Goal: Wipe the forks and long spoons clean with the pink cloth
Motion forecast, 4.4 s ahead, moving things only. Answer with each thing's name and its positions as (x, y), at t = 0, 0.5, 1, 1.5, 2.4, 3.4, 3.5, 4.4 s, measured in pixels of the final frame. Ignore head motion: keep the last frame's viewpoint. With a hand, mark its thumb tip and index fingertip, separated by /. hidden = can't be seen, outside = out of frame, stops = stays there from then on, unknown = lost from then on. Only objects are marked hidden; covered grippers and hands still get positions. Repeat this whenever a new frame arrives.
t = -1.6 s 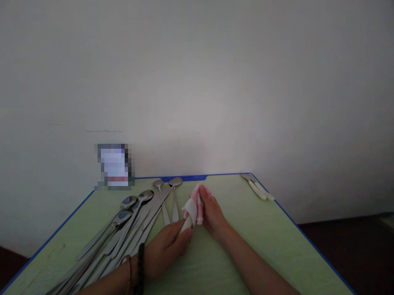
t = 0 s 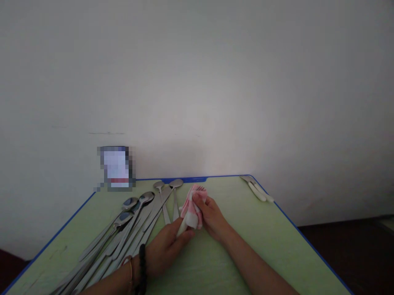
white-handled fork: (186, 220) (190, 217) (190, 219) (188, 208) (188, 207) (194, 218) (195, 216) (189, 214)
left hand: (193, 230)/(196, 230) (194, 226)/(191, 237) (195, 230)/(194, 237) (185, 216)/(186, 234) (193, 224)/(190, 220) (195, 231)/(183, 234) (196, 231)/(184, 235) (188, 220)/(184, 223)
right hand: (195, 194)/(190, 202) (203, 187)/(194, 198) (201, 188)/(195, 198) (204, 187)/(190, 194) (191, 198)/(184, 204) (207, 185)/(202, 192) (209, 184)/(203, 192) (197, 191)/(193, 195)

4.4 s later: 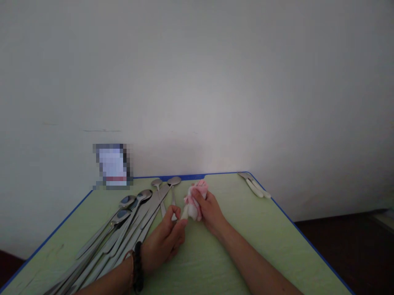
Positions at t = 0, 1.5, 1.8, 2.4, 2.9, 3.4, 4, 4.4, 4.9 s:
pink and white cloth: (195, 200) (195, 191) (190, 197) (202, 188) (196, 192) (190, 198) (188, 203) stops
white-handled fork: (187, 211) (191, 208) (188, 211) (196, 205) (192, 203) (190, 197) (189, 197) (187, 198) (187, 200)
left hand: (186, 216)/(182, 220) (189, 223)/(191, 231) (190, 216)/(191, 222) (192, 224)/(192, 236) (186, 218)/(187, 227) (188, 218)/(187, 229) (195, 227)/(191, 230) (189, 217)/(188, 234) (192, 221)/(185, 241)
right hand: (195, 188)/(190, 192) (199, 185)/(196, 187) (190, 194)/(188, 200) (204, 182)/(201, 185) (198, 187)/(195, 193) (190, 196)/(187, 193) (184, 204)/(184, 198) (186, 206)/(184, 204) (186, 208)/(185, 210)

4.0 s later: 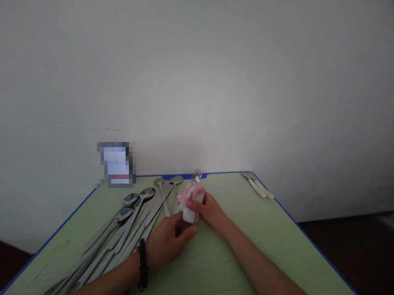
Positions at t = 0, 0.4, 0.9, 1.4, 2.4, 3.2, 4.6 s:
pink and white cloth: (191, 202) (190, 202) (190, 204) (193, 201) (195, 195) (206, 188) (195, 189)
white-handled fork: (191, 196) (190, 197) (189, 199) (191, 205) (191, 210) (190, 207) (183, 200)
left hand: (198, 225)/(193, 229) (191, 216)/(191, 232) (195, 220)/(188, 240) (195, 223)/(191, 236) (194, 223)/(184, 247) (183, 215)/(180, 240) (184, 210)/(180, 228)
right hand: (187, 202)/(186, 197) (189, 205)/(186, 203) (189, 206)/(187, 208) (191, 196)/(189, 199) (195, 189)/(194, 203) (208, 183)/(203, 184) (205, 182)/(197, 185)

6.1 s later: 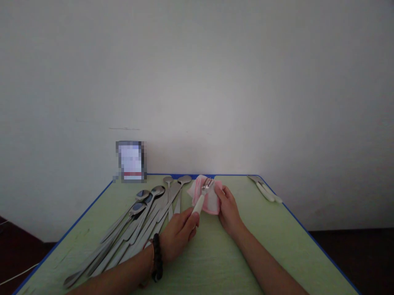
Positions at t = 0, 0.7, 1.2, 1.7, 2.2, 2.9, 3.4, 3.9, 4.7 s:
pink and white cloth: (206, 196) (204, 195) (215, 189) (196, 200) (205, 209) (203, 205) (205, 206) (205, 206) (193, 206)
white-handled fork: (201, 199) (202, 208) (203, 209) (204, 199) (234, 193) (255, 192) (259, 190) (260, 186) (260, 190)
left hand: (199, 211)/(197, 228) (202, 218)/(198, 234) (203, 221)/(196, 240) (203, 213)/(199, 227) (205, 223)/(204, 233) (204, 221)/(210, 212) (204, 221)/(210, 212) (205, 222)/(210, 212) (185, 197)/(190, 187)
right hand: (217, 185)/(216, 190) (210, 192)/(207, 189) (218, 183)/(213, 181) (208, 197)/(202, 197) (233, 197)/(231, 195) (262, 200)/(255, 192) (263, 198)/(257, 189) (265, 194)/(258, 188) (200, 201)/(199, 192)

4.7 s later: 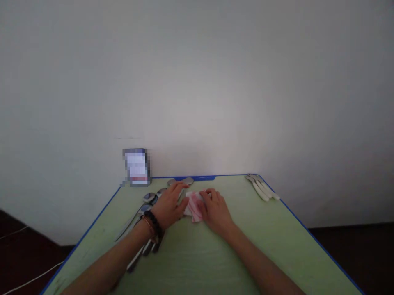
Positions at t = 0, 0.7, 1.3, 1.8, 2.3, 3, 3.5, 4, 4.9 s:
pink and white cloth: (195, 206) (189, 200) (187, 202) (188, 201) (188, 202) (189, 202) (190, 202) (190, 202) (204, 201)
long steel spoon: (133, 218) (133, 218) (133, 218) (133, 218) (133, 218) (133, 216) (135, 210) stops
left hand: (187, 197)/(191, 189) (184, 222)/(188, 205) (158, 188)/(153, 172) unknown
right hand: (201, 201)/(200, 193) (194, 201)/(192, 191) (195, 200)/(192, 191) (195, 199)/(192, 191) (194, 199)/(191, 191) (190, 205)/(193, 193) (191, 205)/(192, 193) (191, 204)/(192, 193) (209, 196)/(210, 199)

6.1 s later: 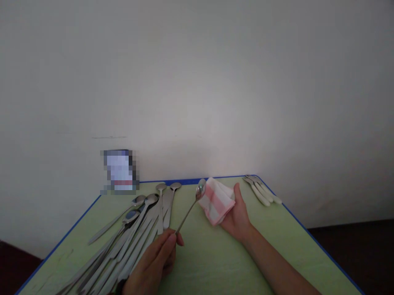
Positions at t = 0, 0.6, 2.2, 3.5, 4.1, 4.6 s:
pink and white cloth: (216, 201) (205, 205) (215, 194) (209, 205) stops
long steel spoon: (187, 216) (188, 220) (186, 219) (197, 230) stops
left hand: (177, 234)/(181, 247) (177, 237)/(183, 244) (180, 233)/(183, 226) (193, 246)/(198, 248) stops
right hand: (231, 184)/(209, 188) (209, 199)/(202, 199) (218, 190)/(220, 183) (208, 203)/(208, 196) (207, 203)/(204, 197) (209, 210)/(204, 198)

